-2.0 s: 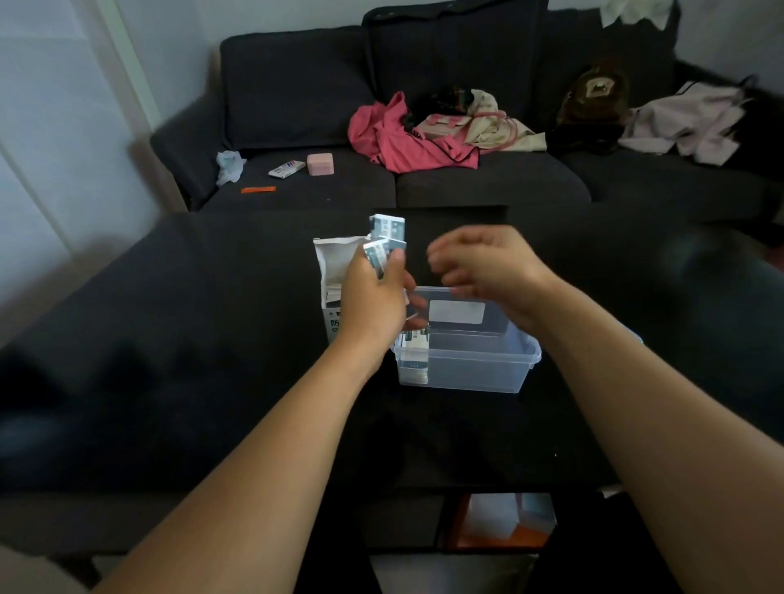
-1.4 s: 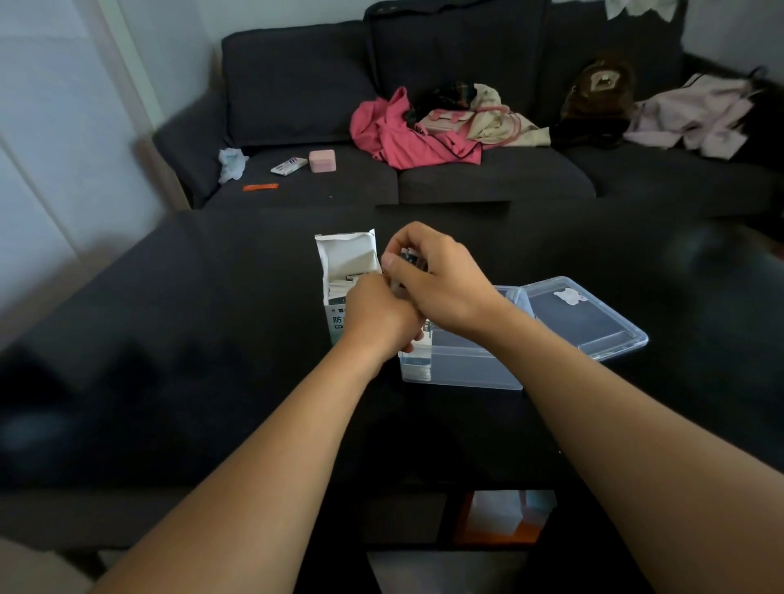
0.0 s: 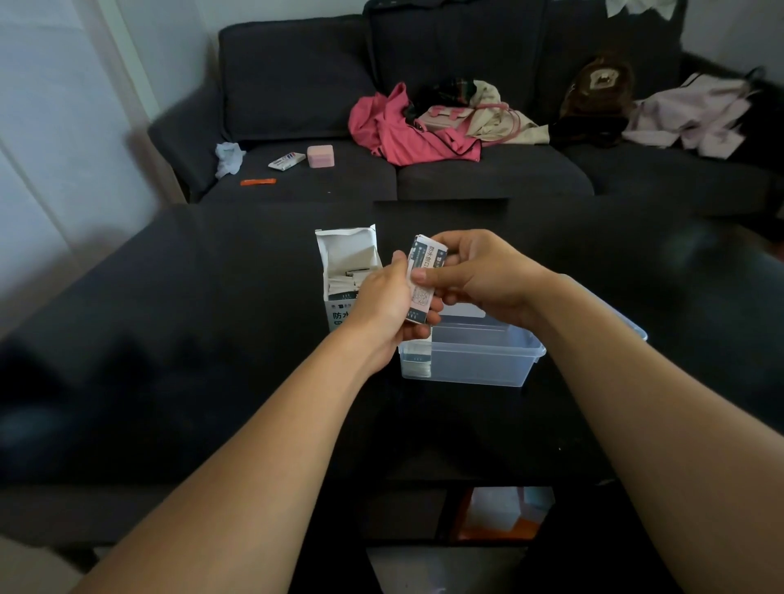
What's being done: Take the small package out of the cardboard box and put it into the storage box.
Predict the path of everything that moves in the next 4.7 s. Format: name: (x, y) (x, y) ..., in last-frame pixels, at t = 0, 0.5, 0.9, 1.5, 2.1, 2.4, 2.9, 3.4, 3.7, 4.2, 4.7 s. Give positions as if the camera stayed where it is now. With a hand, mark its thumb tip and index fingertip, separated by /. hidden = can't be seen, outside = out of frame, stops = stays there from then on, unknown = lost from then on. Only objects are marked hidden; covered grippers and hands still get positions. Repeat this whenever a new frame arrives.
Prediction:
stack of white and teal bandage packets: (424, 278) (457, 300) (455, 344) (448, 349) stops
left hand: (399, 249)/(437, 273) (403, 260)/(402, 290) (412, 315)/(408, 307) (409, 323)/(410, 302) (406, 306)/(406, 289) (310, 253)/(307, 253) (338, 268)/(325, 268) (338, 274)/(327, 273) (327, 279)/(325, 277) (326, 278)/(323, 275) (331, 252)/(322, 278)
right hand: (417, 277)/(413, 268) (456, 299)/(451, 292) (453, 343)/(453, 338) (454, 342)/(453, 326) (440, 317)/(447, 307) (357, 267)/(356, 265) (354, 285)/(346, 286) (367, 276)/(353, 265) (366, 275)/(353, 266) (360, 277)/(348, 280) (357, 265)/(353, 260)

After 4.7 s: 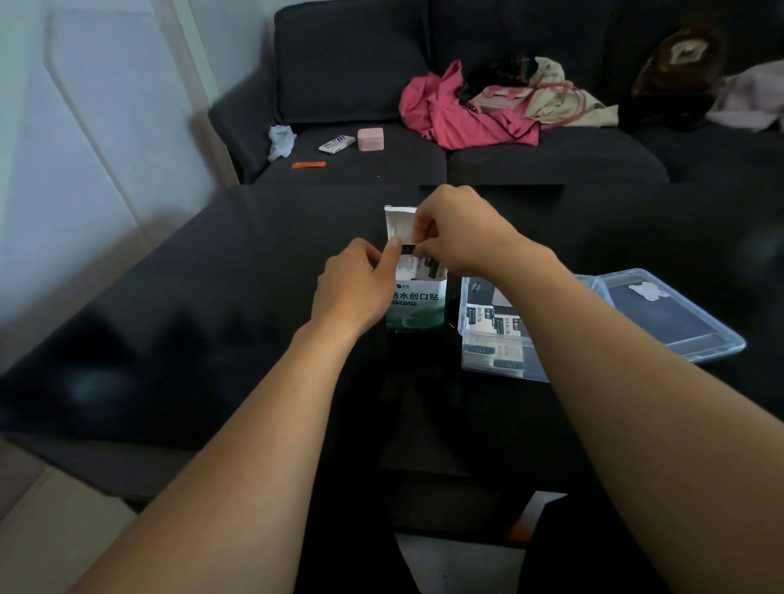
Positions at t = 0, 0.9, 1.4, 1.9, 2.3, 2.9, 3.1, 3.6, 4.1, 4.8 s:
stack of white and teal bandage packets: (418, 262) (392, 206) (471, 256) (491, 253) (495, 256) (495, 252) (497, 239) (479, 260) (480, 249) (485, 268)
left hand: (396, 234)/(383, 261) (399, 214)/(408, 209) (458, 244)/(491, 249) (466, 249)/(488, 235) (484, 255)/(497, 251) (512, 262)/(512, 247) (506, 269)/(508, 248) (459, 257)/(491, 262) (466, 253)/(500, 250) (469, 267)/(510, 278)
right hand: (420, 249)/(417, 244) (481, 196)/(481, 188) (498, 208)/(497, 197) (537, 213)/(525, 201) (534, 216)/(527, 211) (490, 207)/(493, 185) (477, 225)/(477, 200) (484, 209)/(478, 232) (502, 223)/(483, 233) (476, 261)/(477, 243)

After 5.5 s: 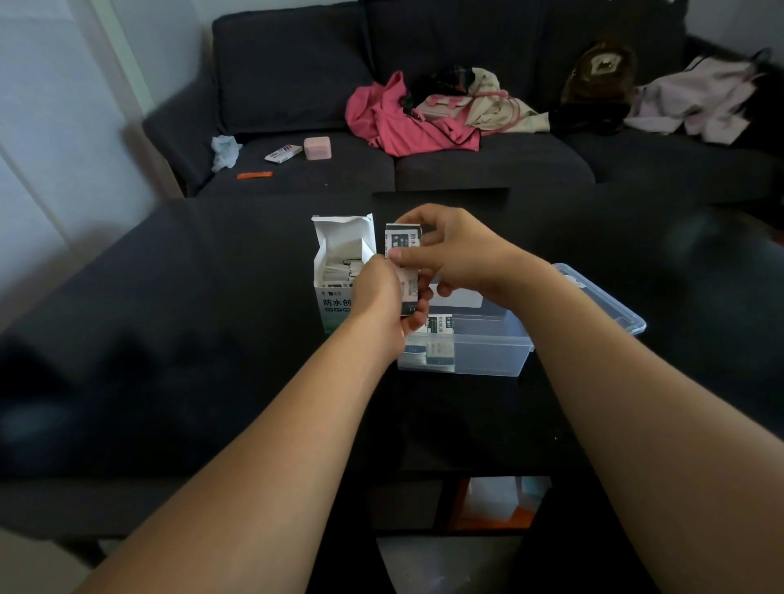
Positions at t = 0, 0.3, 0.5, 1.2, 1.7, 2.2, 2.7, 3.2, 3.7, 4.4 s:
stack of white and teal bandage packets: (403, 267) (411, 295) (406, 268) (425, 271) (453, 296) (445, 322) (441, 331) (440, 334) stops
left hand: (395, 268)/(424, 273) (396, 254)/(422, 265) (393, 264)/(418, 270) (405, 268)/(438, 280) (426, 261)/(415, 289) (428, 306)/(429, 300) (420, 307)/(426, 304) (419, 304)/(427, 305) (417, 303)/(426, 305) (418, 291)/(427, 290)
right hand: (393, 254)/(396, 239) (371, 235)/(381, 260) (393, 233)/(391, 232) (417, 272)/(412, 272) (451, 295)/(448, 293) (440, 322)/(444, 320) (435, 329)/(437, 320) (431, 330)/(444, 318) (440, 329)/(450, 320) (434, 314)/(450, 310)

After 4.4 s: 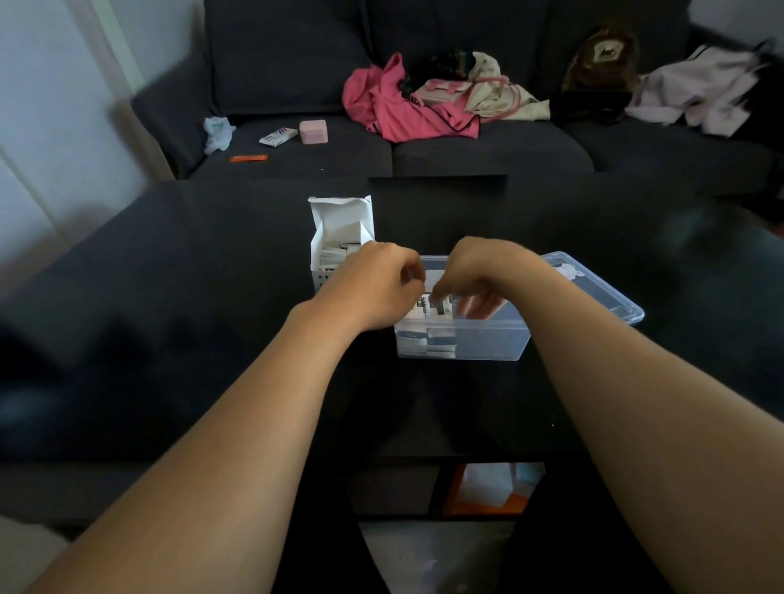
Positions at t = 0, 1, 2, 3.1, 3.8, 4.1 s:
stack of white and teal bandage packets: hidden hidden (343, 242) (415, 219) (411, 210) (404, 206)
stack of white and teal bandage packets: hidden hidden (325, 235) (357, 206) (389, 194) (386, 205)
left hand: (417, 276)/(427, 276) (325, 257)/(324, 263) (312, 216)/(300, 247) (364, 210)/(380, 209) (393, 168)/(421, 196) (414, 214)/(439, 231)
right hand: (432, 300)/(449, 296) (350, 254)/(339, 252) (331, 206)/(333, 205) (429, 187)/(426, 188) (442, 210)/(432, 207) (439, 216)/(428, 213)

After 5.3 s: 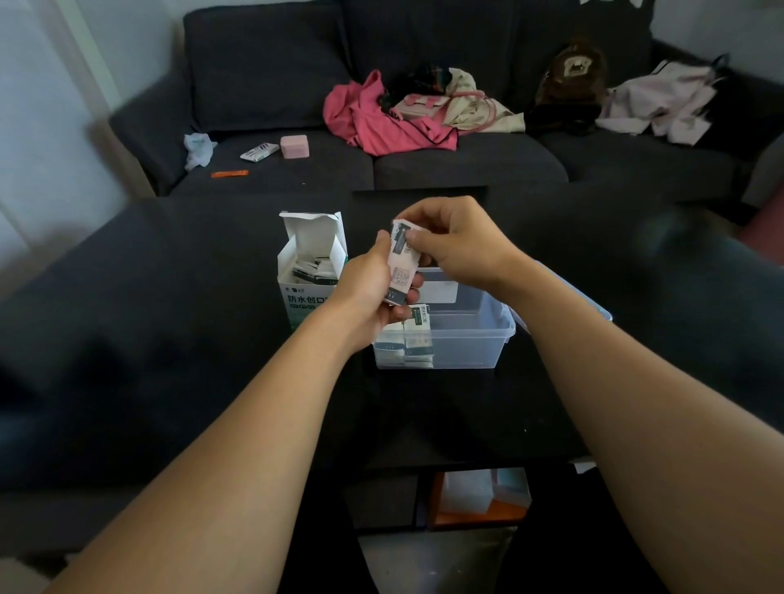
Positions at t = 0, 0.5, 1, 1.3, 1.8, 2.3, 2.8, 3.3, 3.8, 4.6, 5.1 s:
stack of white and teal bandage packets: (403, 261) (398, 259) (410, 261) (407, 259) (429, 285) (419, 277) (413, 262) (416, 263) (432, 294) (418, 321) (419, 332)
stack of white and teal bandage packets: (398, 258) (386, 251) (382, 240) (378, 239) (367, 245) (375, 250) (380, 250) (382, 246) (373, 236) stops
left hand: (385, 230)/(422, 259) (393, 233)/(413, 250) (398, 240)/(412, 244) (389, 235)/(405, 244) (367, 230)/(391, 242) (383, 243)/(400, 259) (400, 245)/(410, 263) (403, 244)/(410, 251) (387, 240)/(389, 249) stops
right hand: (411, 233)/(398, 228) (399, 238)/(411, 231) (411, 243)/(410, 240) (414, 242)/(412, 245) (438, 271)/(424, 260) (432, 262)/(417, 252) (426, 246)/(417, 235) (430, 242)/(416, 241) (437, 278)/(425, 277) (417, 319)/(404, 288) (413, 323)/(403, 288)

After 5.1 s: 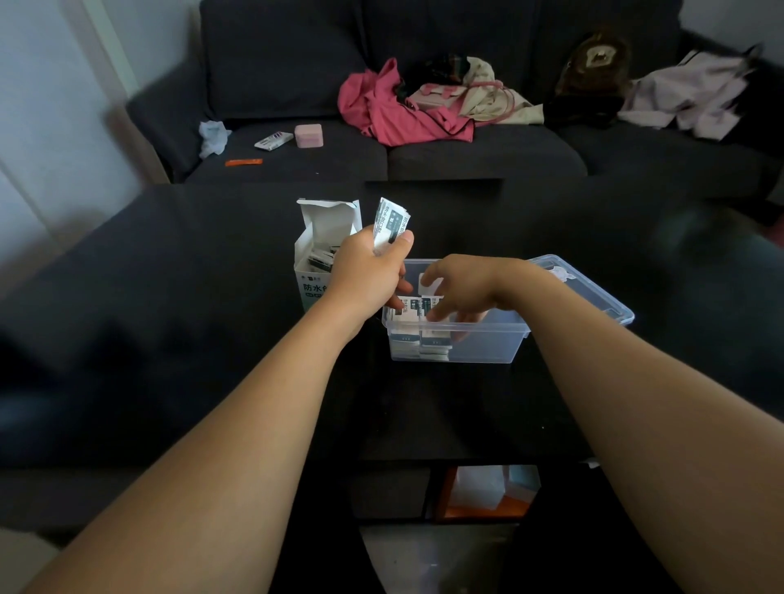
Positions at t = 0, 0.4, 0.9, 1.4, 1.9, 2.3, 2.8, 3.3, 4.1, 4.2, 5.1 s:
stack of white and teal bandage packets: (388, 228) (398, 246) (414, 245) (424, 255) (433, 253) (481, 297) (466, 328) (462, 331) (454, 345) (454, 345) hidden
left hand: (405, 230)/(405, 238) (376, 209)/(422, 250) (404, 221)/(443, 239) (411, 228)/(440, 254) (411, 228)/(443, 252) (410, 265)/(413, 266) (402, 290)/(410, 275) (407, 289)/(410, 270) (297, 235)/(279, 223) (315, 251)/(306, 250) (307, 262)/(309, 276)
right hand: (430, 315)/(420, 280) (430, 304)/(419, 277) (420, 229)/(406, 218) (428, 238)/(404, 214) (440, 227)/(423, 234) (489, 287)/(467, 292) (470, 312)/(461, 304) (471, 333)/(456, 305) (335, 239)/(333, 238) (324, 248)/(320, 246) (342, 262)/(339, 263)

